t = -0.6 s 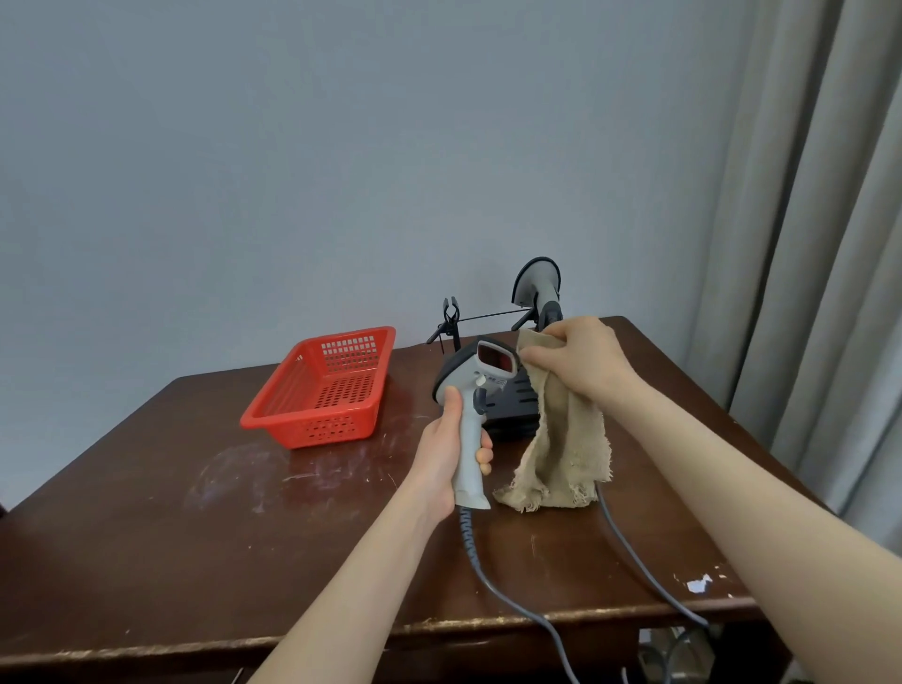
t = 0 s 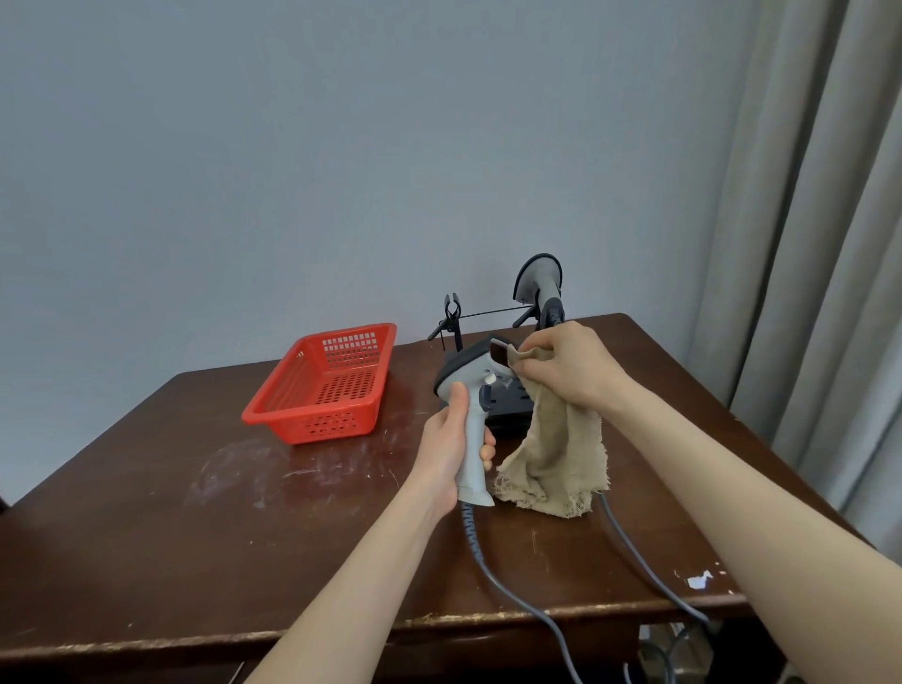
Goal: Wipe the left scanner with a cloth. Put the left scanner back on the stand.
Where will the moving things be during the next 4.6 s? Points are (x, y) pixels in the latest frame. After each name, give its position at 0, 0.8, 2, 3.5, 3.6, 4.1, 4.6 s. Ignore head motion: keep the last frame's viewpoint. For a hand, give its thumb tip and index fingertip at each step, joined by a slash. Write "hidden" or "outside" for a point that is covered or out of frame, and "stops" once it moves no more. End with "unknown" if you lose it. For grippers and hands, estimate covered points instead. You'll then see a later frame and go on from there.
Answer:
gray barcode scanner: (471, 403) (473, 403) (474, 401) (453, 353) (451, 344) (463, 270) (452, 261)
beige cloth: (558, 446) (562, 448) (548, 435) (536, 471) stops
left hand: (464, 380)/(487, 419) (464, 380)/(488, 419) (467, 380)/(493, 421) (445, 335)/(466, 364) (447, 333)/(460, 351) (461, 283)/(463, 276) (464, 335)/(416, 312)
right hand: (512, 355)/(510, 360) (519, 354)/(509, 354) (533, 329)/(527, 328) (512, 389)/(508, 386) (503, 362)/(499, 362) (448, 304)/(464, 322) (449, 276)/(452, 288)

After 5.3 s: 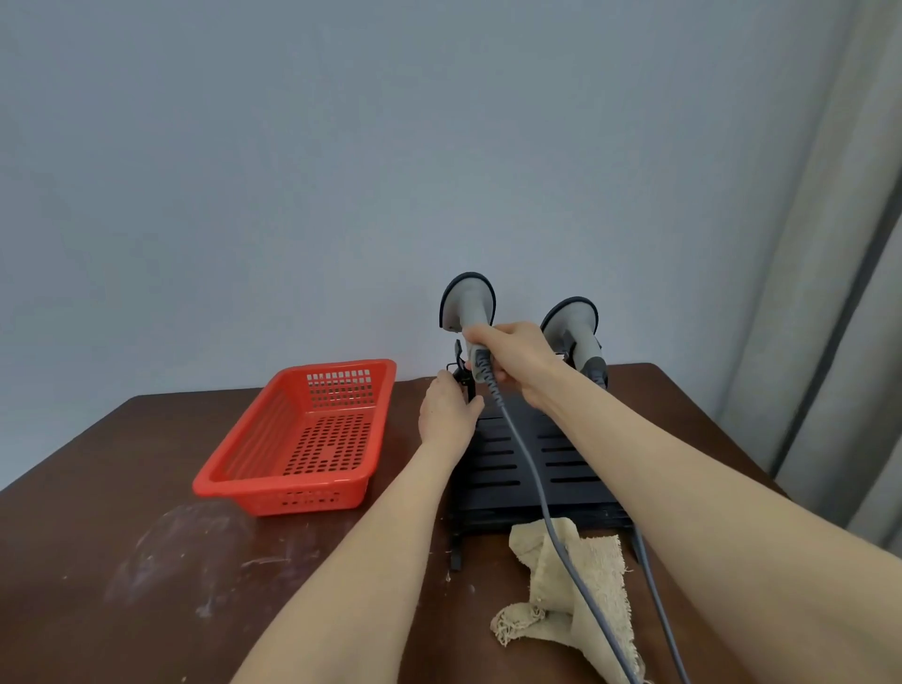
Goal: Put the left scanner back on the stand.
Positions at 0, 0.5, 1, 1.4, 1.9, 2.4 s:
gray barcode scanner: (474, 316) (472, 328) (471, 343) (471, 342) (463, 342) (471, 346)
left hand: (475, 395)/(458, 389) (478, 394)/(465, 391) (478, 391)/(465, 390) (478, 389)/(463, 389) (471, 389)/(456, 385) (459, 387)/(443, 362)
right hand: (467, 336)/(472, 349) (464, 344)/(477, 310) (464, 354)/(473, 323) (467, 350)/(476, 323) (456, 354)/(465, 324) (470, 338)/(478, 330)

